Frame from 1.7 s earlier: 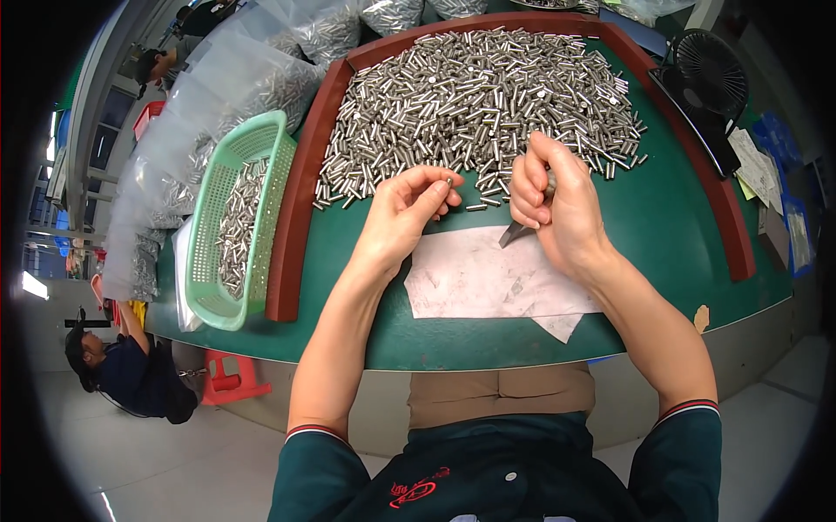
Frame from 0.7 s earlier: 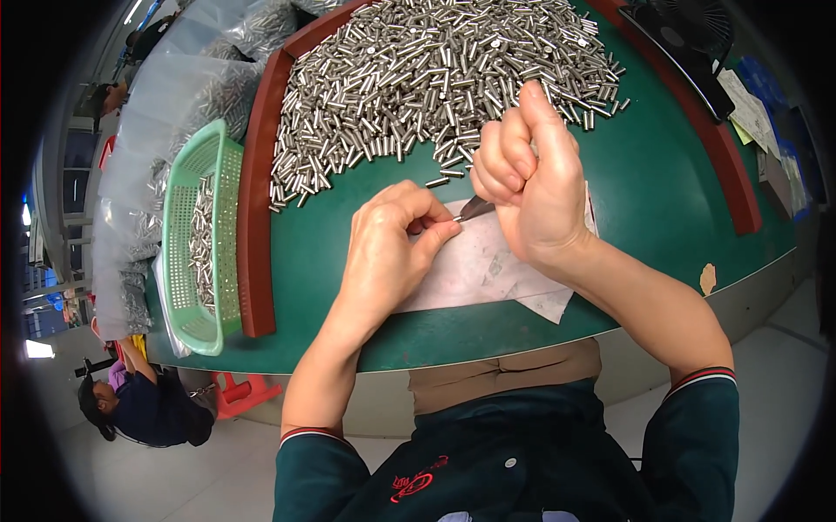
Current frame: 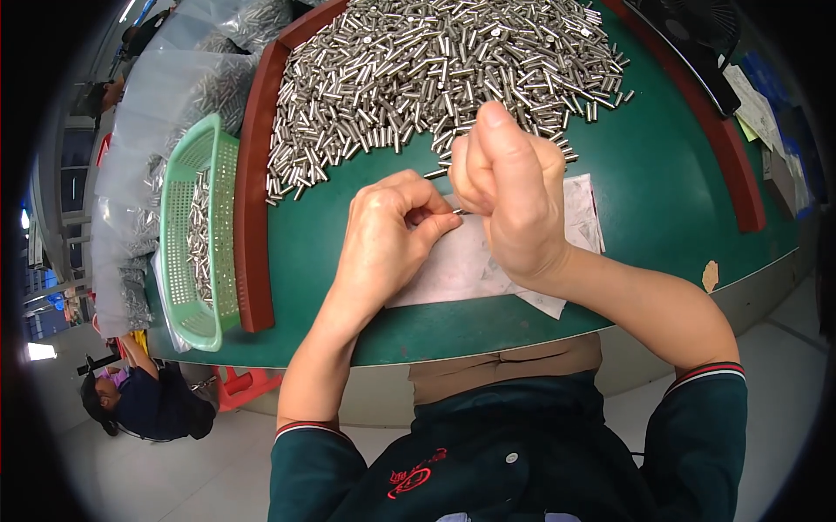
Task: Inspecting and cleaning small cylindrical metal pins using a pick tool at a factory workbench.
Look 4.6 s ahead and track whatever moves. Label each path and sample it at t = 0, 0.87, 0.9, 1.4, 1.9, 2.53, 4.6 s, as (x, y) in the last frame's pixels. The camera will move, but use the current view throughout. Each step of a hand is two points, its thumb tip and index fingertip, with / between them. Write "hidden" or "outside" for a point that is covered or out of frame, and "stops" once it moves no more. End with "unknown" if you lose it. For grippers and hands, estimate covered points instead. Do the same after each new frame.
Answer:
small steel pin: (457, 211) (413, 173) (407, 173) hidden hidden hidden hidden
small steel pin: (436, 174) (436, 174) (436, 174) (425, 169) (413, 165) hidden hidden
left hand: (450, 219)/(437, 213) (398, 159)/(421, 164) (389, 153)/(414, 164) (439, 173)/(424, 172) (405, 167)/(419, 156) (396, 146)/(382, 145) (403, 150)/(394, 151)

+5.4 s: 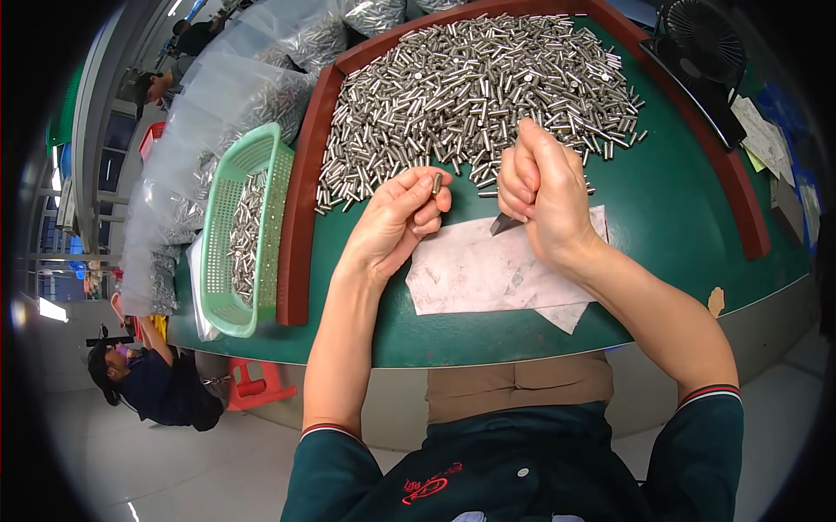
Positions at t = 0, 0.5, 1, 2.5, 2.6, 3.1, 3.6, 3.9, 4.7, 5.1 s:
dark metal pick tool: hidden hidden (505, 223) (506, 221) (506, 222) (504, 221) (500, 225) (497, 228) (488, 232) (490, 232)
small steel pin: (436, 184) (409, 198) hidden hidden hidden hidden hidden hidden hidden hidden
small steel pin: hidden hidden hidden (410, 173) (410, 173) (487, 232) (476, 236) (476, 237) (477, 236) (468, 217)
left hand: (429, 176)/(445, 179) (398, 154)/(416, 182) (448, 179)/(432, 181) (393, 161)/(415, 178) (391, 161)/(413, 179) (481, 238)/(472, 228) (466, 243)/(455, 241) (466, 244)/(454, 244) (469, 242)/(454, 241) (463, 223)/(453, 225)

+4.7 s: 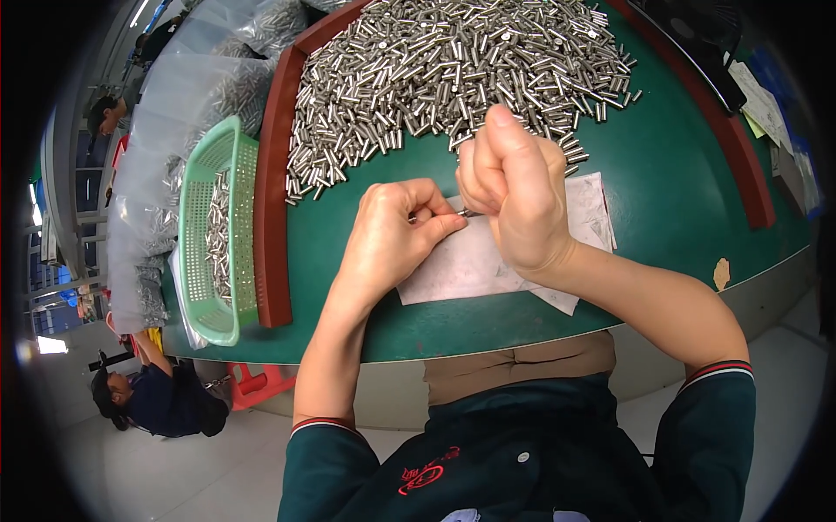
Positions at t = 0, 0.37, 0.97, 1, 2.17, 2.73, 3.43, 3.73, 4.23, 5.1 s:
dark metal pick tool: (472, 213) (475, 211) (473, 209) (475, 210) hidden (483, 199) (484, 197) (483, 198) (486, 199) (507, 171)
small steel pin: (461, 213) (449, 193) hidden hidden hidden hidden hidden hidden hidden hidden
small steel pin: hidden hidden hidden hidden (464, 206) (452, 186) (419, 164) hidden hidden hidden
left hand: (453, 220)/(436, 220) (445, 200)/(434, 204) (410, 134)/(404, 133) (414, 135)/(408, 132) (451, 212)/(441, 210) (439, 189)/(435, 195) (389, 149)/(423, 165) (390, 148)/(397, 157) (412, 146)/(414, 138) (276, 390)/(282, 382)

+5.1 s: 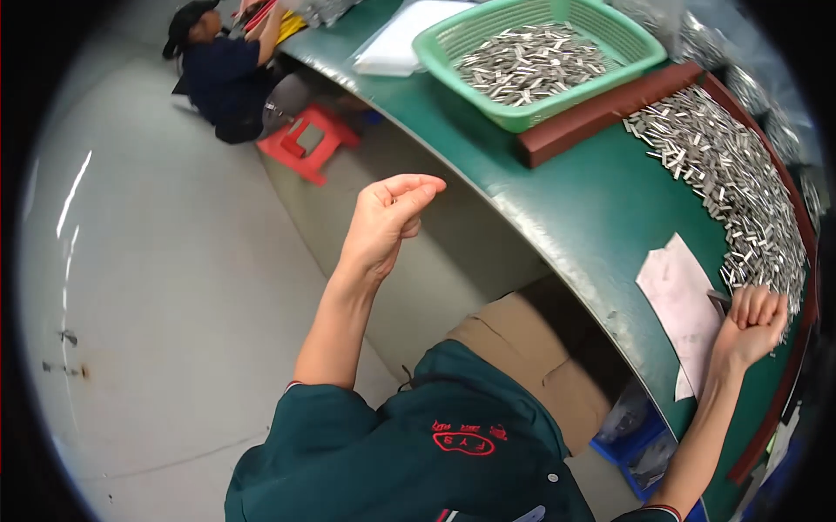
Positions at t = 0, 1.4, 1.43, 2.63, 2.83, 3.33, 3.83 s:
left hand: (431, 187)/(440, 189) (669, 151)/(670, 144) (683, 171)/(682, 165) (696, 261)/(704, 255) (697, 261)/(708, 253) (699, 246)/(708, 246) (715, 249)/(722, 248)
right hand: (781, 293)/(762, 323) (776, 290)/(751, 319) (776, 290)/(752, 319) (767, 304)/(737, 336) (770, 304)/(740, 333) unknown

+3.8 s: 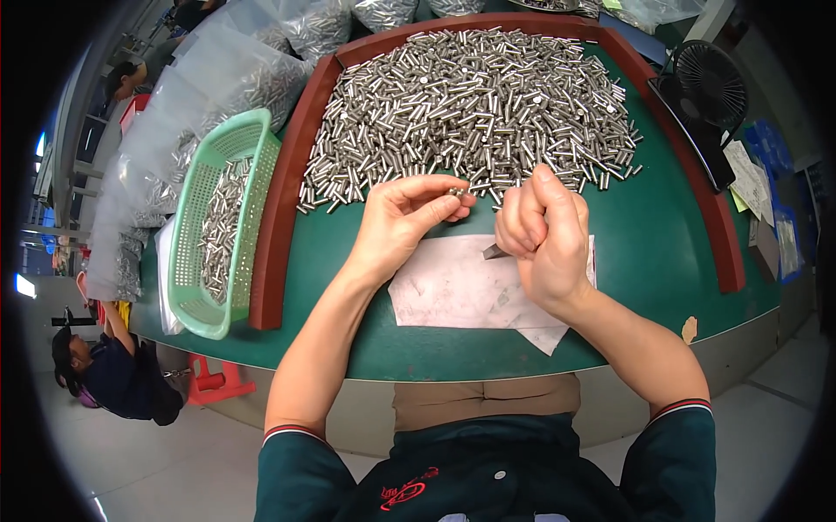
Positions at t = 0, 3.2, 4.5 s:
small bunch of steel pins: (458, 192) (464, 245) (463, 221)
left hand: (451, 200)/(461, 185) (463, 251)/(462, 240) (460, 229)/(459, 220)

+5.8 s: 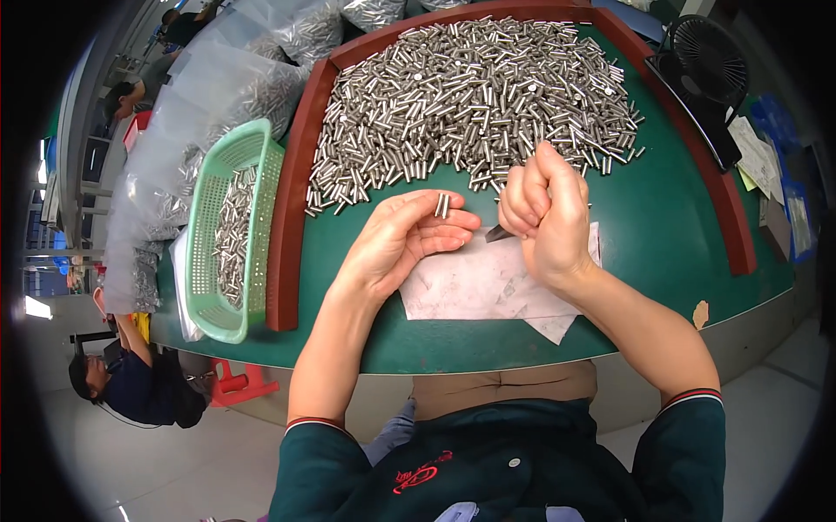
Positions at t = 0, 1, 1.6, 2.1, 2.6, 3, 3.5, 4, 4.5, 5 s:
left hand: (430, 192)/(454, 205) (447, 182)/(448, 205) (449, 191)/(453, 196) (438, 190)/(452, 191) (439, 190)/(453, 190) (430, 183)/(455, 192) (439, 188)/(437, 193) (444, 185)/(444, 189) (439, 191)/(451, 190) (420, 178)/(440, 186)
right hand: (541, 146)/(546, 208) (516, 227)/(525, 275) (522, 202)/(530, 256) unknown

